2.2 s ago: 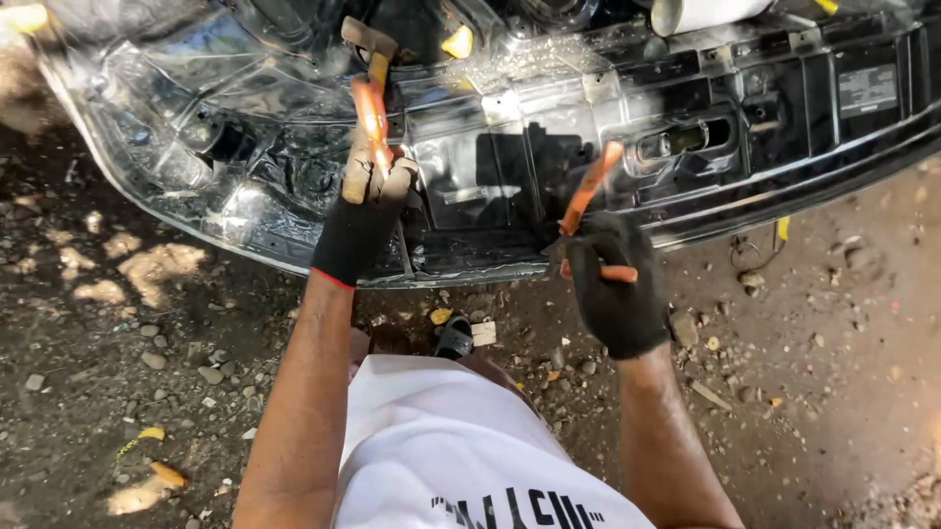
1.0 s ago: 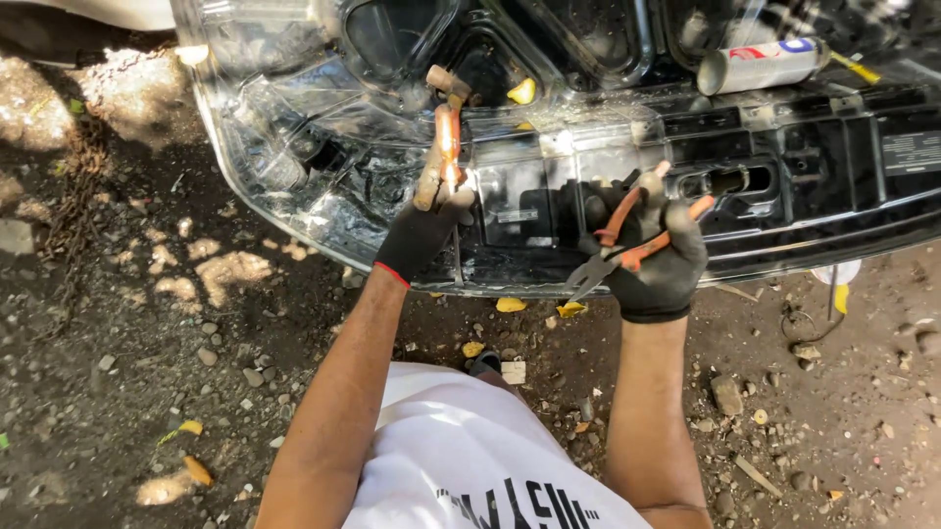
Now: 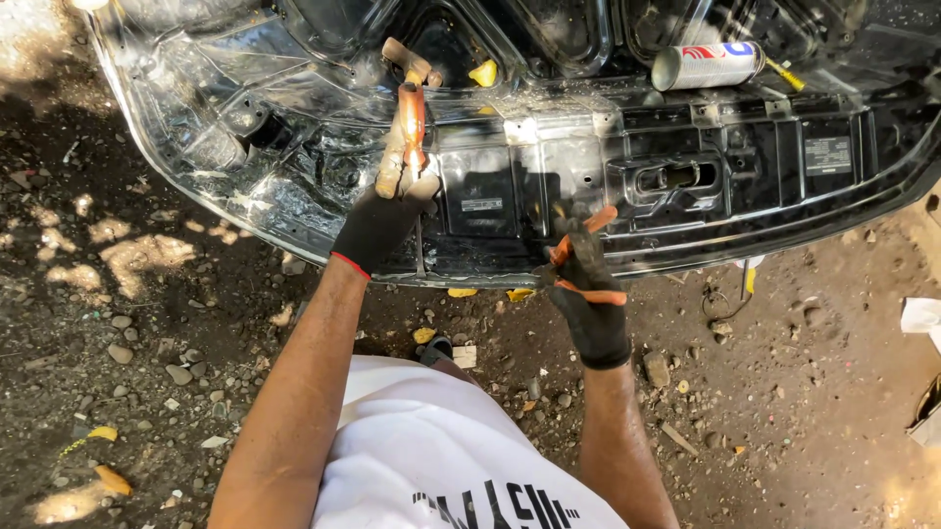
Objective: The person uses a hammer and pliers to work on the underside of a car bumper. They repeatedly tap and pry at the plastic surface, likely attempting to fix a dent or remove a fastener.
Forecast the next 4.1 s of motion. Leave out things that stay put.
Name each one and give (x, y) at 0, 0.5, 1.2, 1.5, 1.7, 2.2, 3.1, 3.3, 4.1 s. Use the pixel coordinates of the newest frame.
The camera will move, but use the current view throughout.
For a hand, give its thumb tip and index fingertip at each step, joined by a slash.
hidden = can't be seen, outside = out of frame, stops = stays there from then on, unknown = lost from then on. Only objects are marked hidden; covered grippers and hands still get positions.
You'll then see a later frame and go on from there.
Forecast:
orange-handled pliers: (573, 264) (566, 274) (592, 265) (597, 269) (594, 269) (591, 270) (598, 248) (591, 249) (562, 268)
orange-handled screwdriver: (415, 156) (415, 157) (411, 156) (411, 160) (403, 156) (404, 155) (403, 156) (394, 155) (398, 148)
left hand: (428, 190)/(428, 190) (422, 193)/(429, 177) (425, 189)/(427, 169) (427, 191)/(425, 174) (412, 176)/(417, 165) (419, 183)/(417, 162) (419, 189)/(416, 164) (418, 183)/(413, 163) (410, 187)/(416, 184)
right hand: (550, 286)/(572, 227) (545, 296)/(573, 236) (594, 275)/(630, 225) (623, 259)/(618, 226) (624, 259)/(608, 237) (619, 287)/(647, 240) (651, 230)/(632, 221) (614, 225)/(588, 213) (551, 281)/(581, 209)

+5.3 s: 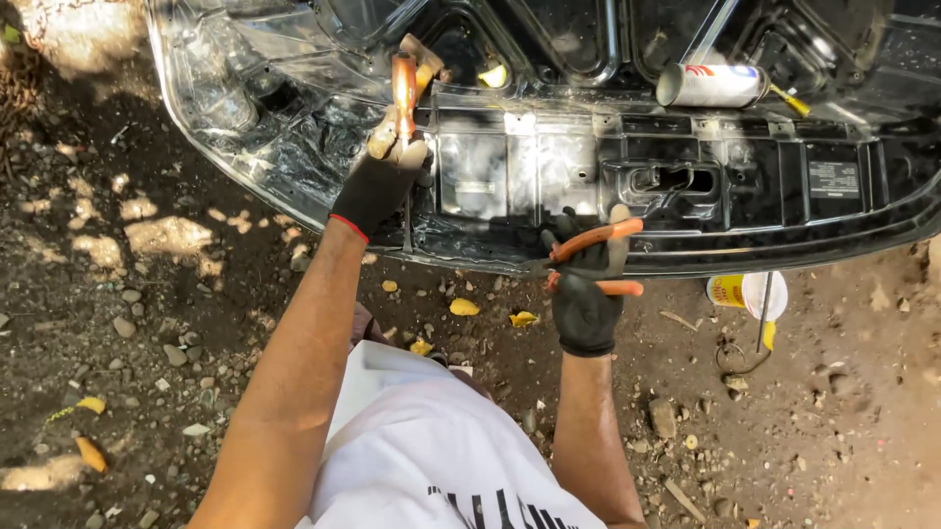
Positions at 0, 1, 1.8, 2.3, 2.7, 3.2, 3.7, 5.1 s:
orange-handled pliers: (573, 264) (561, 257) (534, 280) (544, 274) (553, 260) (540, 279) (553, 287) (469, 91)
orange-handled screwdriver: (404, 132) (403, 155) (406, 153) (391, 127) (407, 139) (408, 150) (406, 149) (393, 145)
wooden-handled hammer with yellow band: (403, 97) (403, 97) (403, 97) (403, 97) (403, 97) (403, 97) (403, 97) (367, 112)
left hand: (413, 158)/(415, 153) (417, 189)/(417, 180) (411, 184)/(421, 171) (411, 145)/(409, 79) (418, 149)/(428, 152) (422, 156)/(429, 123) (410, 149)/(425, 137) (410, 201)/(410, 176)
right hand: (570, 277)/(621, 211) (563, 262)/(615, 197) (514, 294)/(544, 248) (529, 277)/(580, 224) (551, 276)/(596, 221) (520, 289)/(546, 242) (539, 291)/(605, 235) (384, 75)/(393, 96)

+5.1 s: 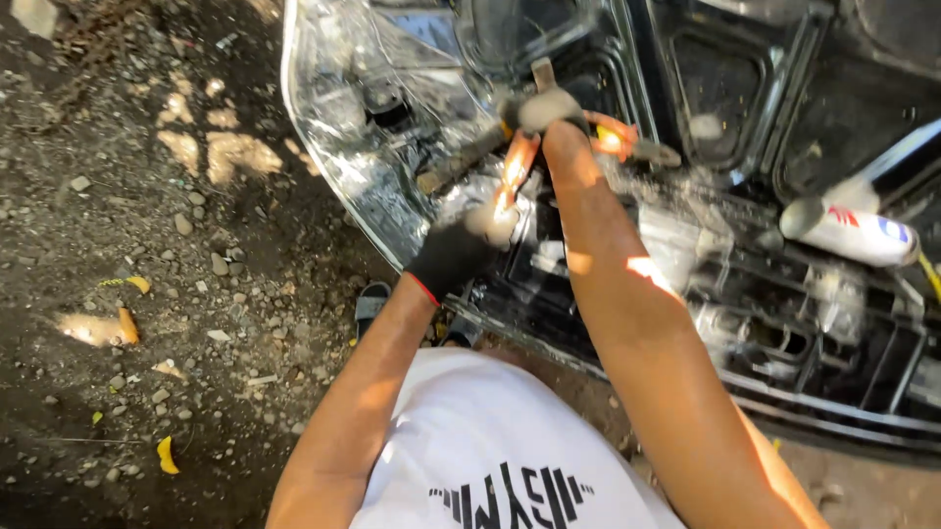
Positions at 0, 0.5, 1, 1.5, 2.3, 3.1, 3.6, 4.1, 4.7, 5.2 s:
orange-handled pliers: (617, 138) (617, 138) (617, 138) (617, 138) (617, 138) (617, 138) (617, 138) (632, 101) outside outside
orange-handled screwdriver: (507, 191) (516, 203) (511, 214) (525, 216) (441, 308) (516, 309) (526, 266) (536, 258) (538, 295) (578, 473)
wooden-handled hammer with yellow band: (493, 140) (594, 141) (597, 368) (597, 394) (653, 371) (655, 367) (668, 353) stops
left hand: (502, 253)/(511, 228) (504, 243)/(520, 228) (509, 246)/(509, 232) (521, 247)/(522, 233) (450, 323)/(446, 325) (504, 321)/(502, 309) (512, 250)/(512, 249) (484, 241)/(509, 208) (498, 301)/(500, 296) (552, 508)/(560, 493)
right hand: (526, 112)/(525, 132) (605, 125)/(598, 128) (601, 381)/(600, 341) (603, 390)/(594, 361) (639, 373)/(641, 337) (632, 360)/(641, 330) (637, 210)/(645, 193) (622, 148)/(644, 155) (635, 527)/(656, 508) (569, 477)/(571, 462)

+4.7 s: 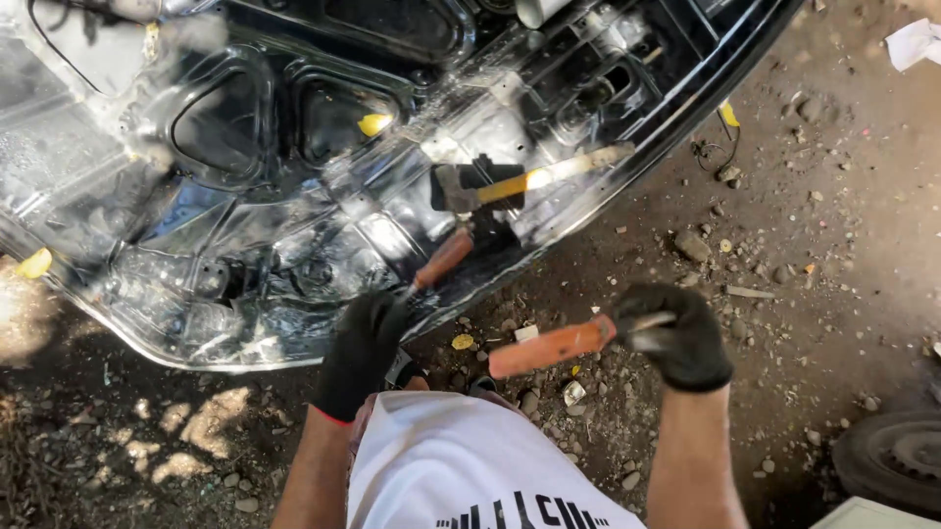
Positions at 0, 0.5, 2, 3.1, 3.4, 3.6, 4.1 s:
orange-handled pliers: (641, 325) (578, 365) (567, 319) (561, 321) (566, 326) (568, 347) (560, 354)
orange-handled screwdriver: (423, 279) (580, 340) (540, 284) (528, 280) (532, 280) (539, 289) (544, 300)
left hand: (405, 317)/(404, 310) (589, 379)/(587, 362) (550, 318)/(560, 341) (538, 299)/(559, 340) (545, 307)/(554, 343) (551, 326)/(556, 351) (554, 340)/(555, 359)
right hand: (630, 340)/(629, 314) (582, 346)/(575, 334) (562, 343)/(561, 348) (572, 335)/(564, 352) (555, 341)/(554, 357) (565, 378)/(562, 375) (558, 394)/(548, 365)

